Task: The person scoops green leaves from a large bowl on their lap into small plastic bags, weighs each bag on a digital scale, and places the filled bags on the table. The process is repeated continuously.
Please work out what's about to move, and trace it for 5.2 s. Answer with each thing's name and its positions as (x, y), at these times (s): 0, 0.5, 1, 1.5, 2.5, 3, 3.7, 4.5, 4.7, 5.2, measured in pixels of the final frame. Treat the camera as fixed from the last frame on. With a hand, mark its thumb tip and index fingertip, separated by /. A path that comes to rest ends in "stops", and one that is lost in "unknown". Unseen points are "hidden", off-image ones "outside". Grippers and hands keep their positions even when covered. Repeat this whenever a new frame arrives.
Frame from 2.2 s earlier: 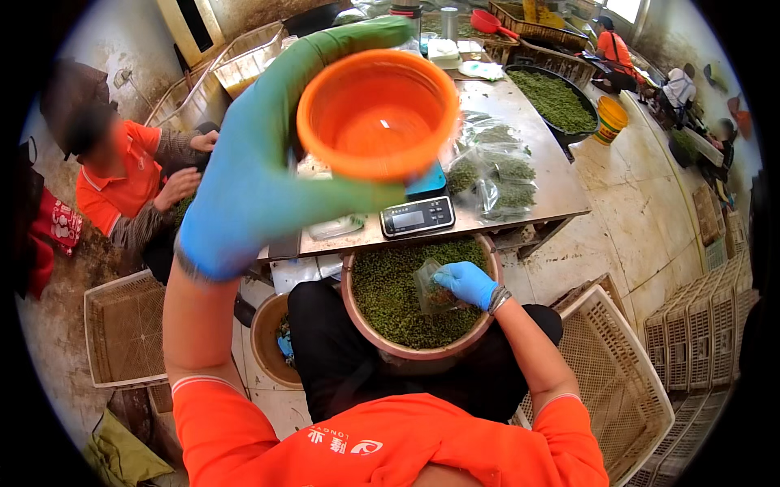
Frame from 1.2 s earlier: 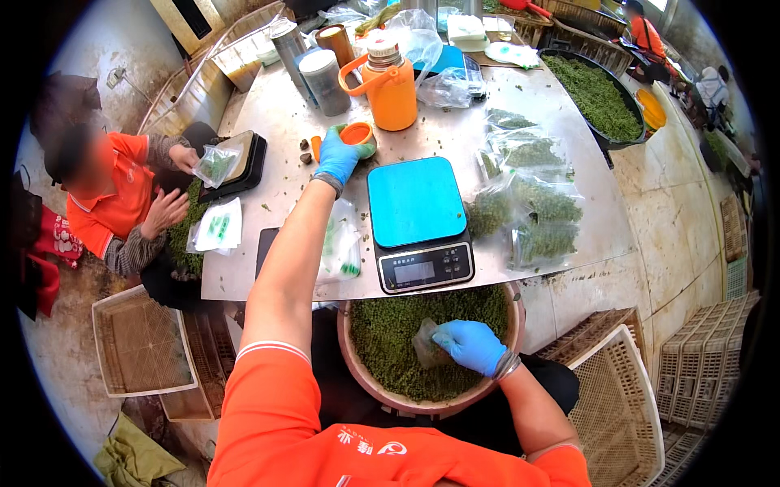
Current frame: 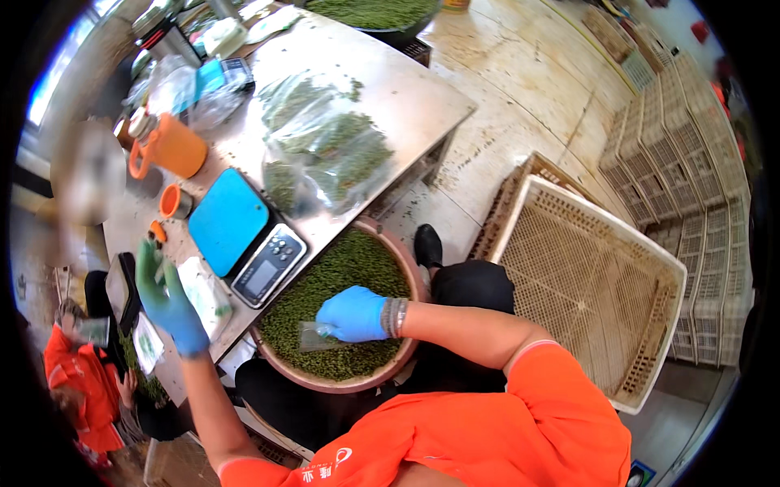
clear plastic bag of greens: (317, 336) (315, 355) hidden hidden (285, 347) (337, 307) (294, 348) (195, 245) (189, 235) (208, 204)
clear plastic bag of greens: (283, 186) (283, 186) (283, 186) (283, 186) (283, 186) (283, 186) (283, 186) (246, 119) (253, 129) (245, 139)
left hand: (174, 264)/(147, 245) (301, 338)/(286, 316) (312, 335)/(284, 315) (308, 333)/(283, 314) (292, 337)/(274, 321) (322, 350)/(283, 318) (305, 365)/(304, 340) (196, 258)/(193, 228) (197, 246)/(188, 224) (204, 219)/(190, 200)
right hand: (329, 331)/(335, 330) (338, 353)/(341, 347) (329, 353)/(330, 346) (327, 351)/(329, 344) (324, 340)/(326, 334) (333, 297)/(329, 296) (306, 260)/(302, 239) (250, 95)/(257, 92) (256, 102)/(262, 98) (285, 151)/(285, 136)

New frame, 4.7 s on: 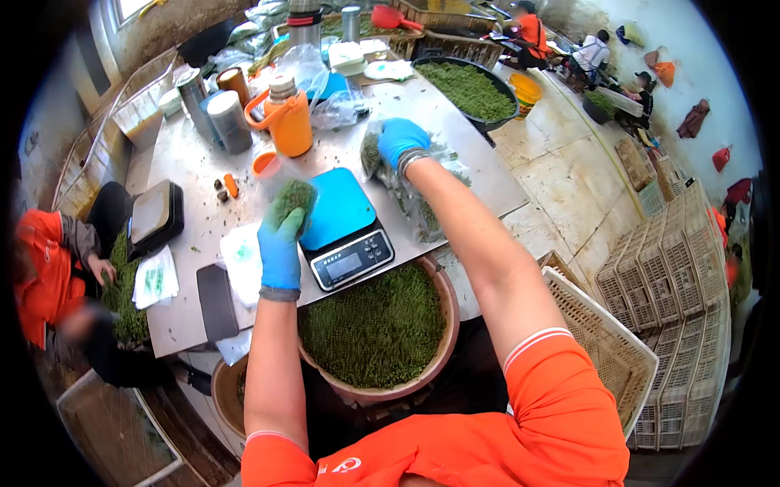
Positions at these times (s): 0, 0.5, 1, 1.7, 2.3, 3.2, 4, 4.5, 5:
clear plastic bag of greens: (290, 200) (328, 184) (336, 219) (339, 221) (353, 225) (408, 297) (415, 270) (419, 268) (437, 252)
clear plastic bag of greens: (372, 149) (369, 153) (369, 153) (369, 153) (369, 153) (369, 153) (369, 153) (368, 145) (326, 226)
left hand: (298, 212)/(291, 191) (317, 194)/(311, 172) (286, 232)/(301, 194) (301, 238)/(311, 205) (364, 247)/(337, 189) (421, 317)/(413, 285) (399, 278)/(406, 258) (368, 153)/(369, 140) (305, 208)/(319, 202)
right hand: (386, 130)/(388, 130) (412, 178)/(410, 167) (402, 295)/(400, 285) (381, 321)/(387, 316) (349, 209)/(352, 204) (427, 329)/(406, 294) (422, 284)/(415, 248) (444, 252)/(426, 249) (459, 253)/(451, 235)

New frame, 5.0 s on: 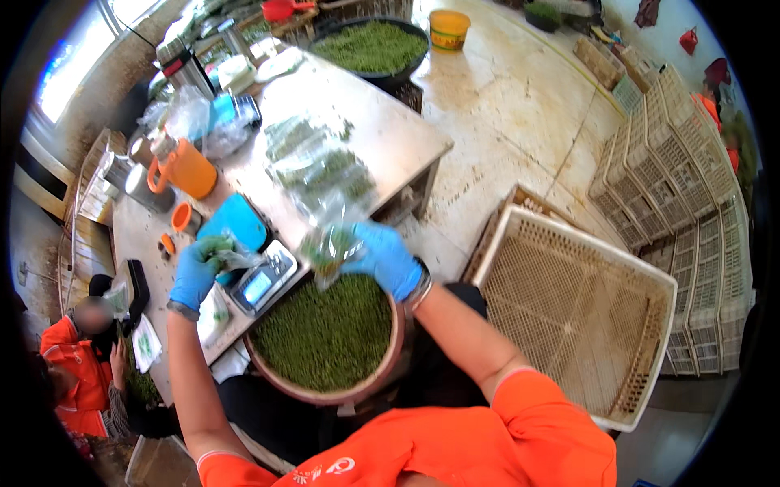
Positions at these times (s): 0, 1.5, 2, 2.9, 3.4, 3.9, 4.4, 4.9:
clear plastic bag of greens: (235, 256) (239, 246) (241, 245) (249, 244) (245, 246) (234, 251) (234, 251) (241, 249)
left hand: (213, 247)/(221, 237) (206, 261)/(196, 244) (230, 267)/(215, 235) (252, 263)/(229, 230) (247, 267)/(224, 230) (216, 274)/(197, 243) (221, 281)/(205, 249) (233, 272)/(217, 237)
right hand: (354, 241)/(341, 225) (495, 316)/(496, 310) (347, 336)/(348, 324) (307, 288)/(315, 279) (267, 266)/(247, 245) (360, 332)/(363, 328) (317, 321)/(324, 313) (273, 259)/(267, 239)

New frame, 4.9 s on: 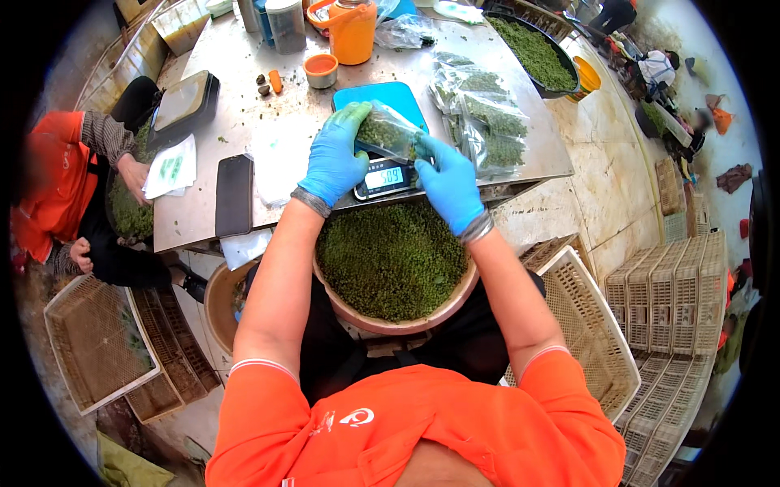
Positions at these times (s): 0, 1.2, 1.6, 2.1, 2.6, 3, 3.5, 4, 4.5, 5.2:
clear plastic bag of greens: (388, 133) (383, 127) (380, 127) (380, 127) (380, 127) (391, 174) (410, 252) (408, 271) (417, 268) (491, 242)
clear plastic bag of greens: (497, 122) (497, 122) (497, 122) (497, 122) (497, 122) (497, 122) (497, 122) (497, 122) (497, 122) (461, 207)
left hand: (358, 148)/(371, 105) (396, 148)/(402, 134) (400, 217)/(397, 184) (398, 253)/(393, 263) (387, 258)/(392, 233) (397, 222)/(366, 171) (421, 275)/(411, 242) (416, 289)/(411, 250) (429, 285)/(426, 248) (506, 220)/(505, 196)
right hand: (417, 162)/(419, 141) (396, 190)/(402, 190) (417, 252)/(425, 249) (407, 258)/(412, 255) (422, 211)/(417, 179) (403, 172)/(406, 165) (417, 288)/(412, 265) (417, 309)/(403, 285) (424, 303)/(408, 286) (510, 232)/(493, 225)

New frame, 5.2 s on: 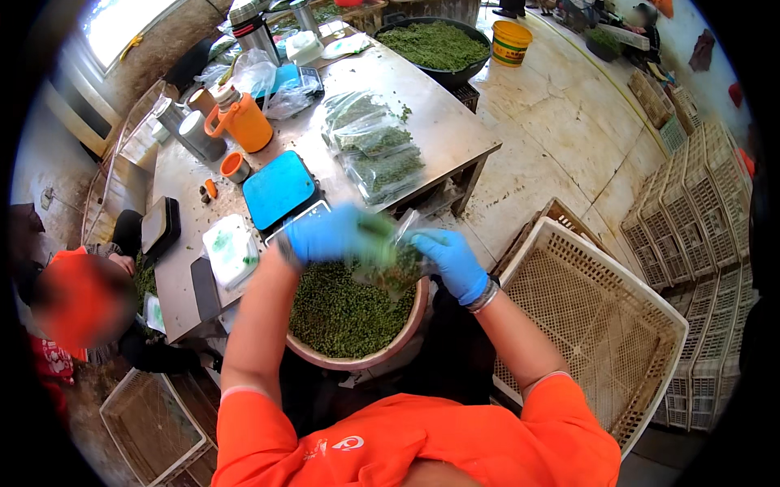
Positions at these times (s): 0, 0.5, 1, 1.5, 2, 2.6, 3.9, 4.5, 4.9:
clear plastic bag of greens: (397, 262) (560, 259) hidden hidden hidden hidden hidden hidden hidden
clear plastic bag of greens: (373, 237) (257, 159) (265, 216) (275, 215) (272, 206) (280, 194) (273, 197) (267, 196) (258, 200)
sprig of greens: hidden hidden hidden hidden hidden hidden (296, 203) (309, 216) (326, 265)
left hand: (392, 237)/(395, 211) (253, 163)/(259, 161) (246, 225)/(245, 204) (260, 236)/(249, 206) (266, 218)/(258, 195) (255, 217)/(252, 191) (257, 219)/(254, 184) (275, 211)/(278, 187) (273, 247)/(274, 214)
right hand: (409, 245)/(396, 244) (569, 257)/(569, 246) (470, 336)/(469, 328) (489, 241)/(496, 220) (287, 211)/(265, 188) (290, 183)/(288, 182) (346, 289)/(336, 275) (326, 235)/(324, 229) (330, 270)/(333, 270)

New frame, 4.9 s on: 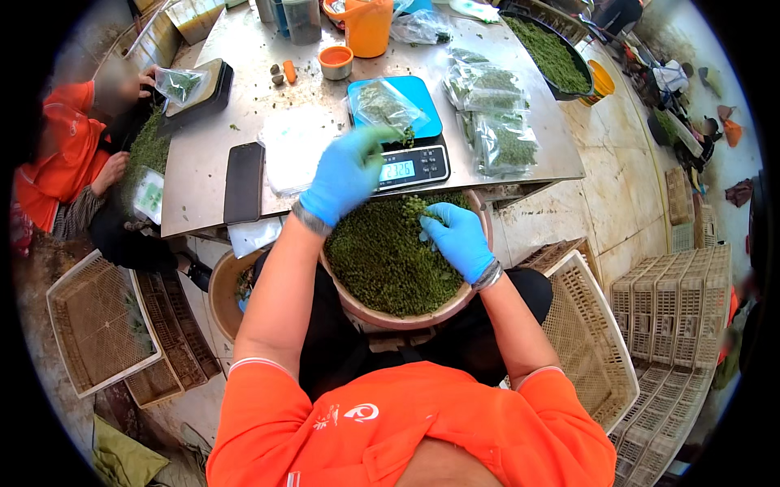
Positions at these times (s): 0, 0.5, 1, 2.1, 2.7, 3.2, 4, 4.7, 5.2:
clear plastic bag of greens: (386, 108) (386, 108) (386, 108) (400, 118) (436, 228) (431, 257) (475, 227) (503, 232) (530, 254)
left hand: (375, 167)/(396, 133) (419, 232)/(418, 230) (406, 224)/(416, 205) (409, 151)/(385, 85) (451, 248)/(441, 192) (446, 262)/(444, 221) (478, 249)/(486, 225) (508, 250)/(510, 226) (525, 263)/(530, 245)
right hand: (423, 218)/(420, 218) (424, 219)/(426, 208) (436, 192)/(440, 181) (414, 108)/(410, 101) (448, 265)/(436, 233) (437, 285)/(424, 262) (484, 231)/(478, 224) (522, 241)/(517, 228) (542, 238)/(534, 223)

